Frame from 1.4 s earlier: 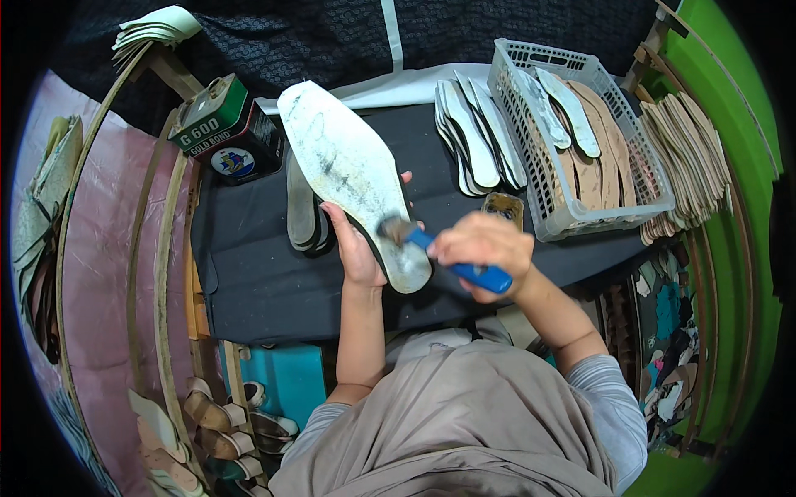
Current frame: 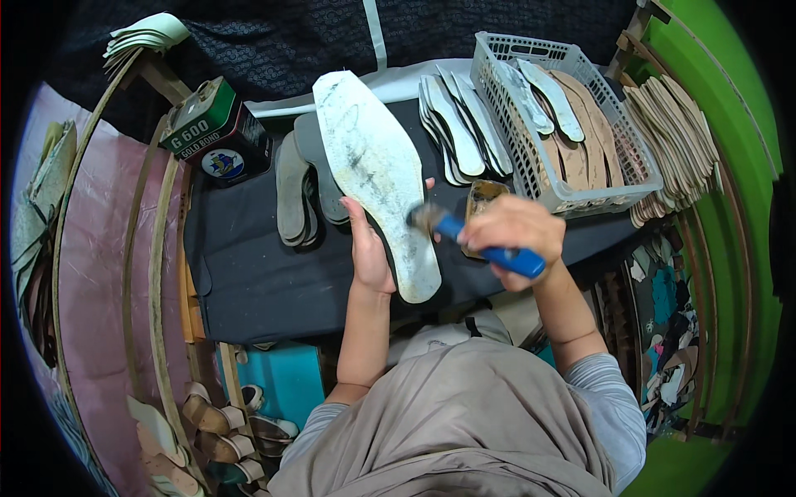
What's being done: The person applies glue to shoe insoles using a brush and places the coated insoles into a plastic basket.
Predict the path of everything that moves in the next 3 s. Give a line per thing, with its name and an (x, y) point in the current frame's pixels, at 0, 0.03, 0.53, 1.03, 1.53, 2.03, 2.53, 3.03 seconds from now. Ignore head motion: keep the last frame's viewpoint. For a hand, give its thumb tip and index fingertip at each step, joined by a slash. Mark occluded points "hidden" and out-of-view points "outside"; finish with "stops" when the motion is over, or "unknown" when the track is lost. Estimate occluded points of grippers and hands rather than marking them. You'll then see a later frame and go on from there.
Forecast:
white shoe insole: (376, 178) (374, 178) (429, 204) (395, 194) (419, 170) (484, 138) (578, 96) (570, 98)
blue-handled glue brush: (473, 239) (470, 250) (517, 99) (487, 231) stops
left hand: (331, 199)/(393, 162) (331, 199)/(391, 163) (381, 216)/(443, 203) (353, 199)/(412, 181) (386, 180)/(437, 161) (449, 173)/(447, 140) (402, 187)/(396, 155) (433, 164)/(431, 157)
right hand: (478, 260)/(472, 240) (478, 263)/(470, 246) (530, 117)/(529, 100) (500, 232)/(488, 217) (503, 247)/(509, 206) (512, 225)/(548, 159) (573, 115)/(594, 102) (568, 108)/(588, 108)

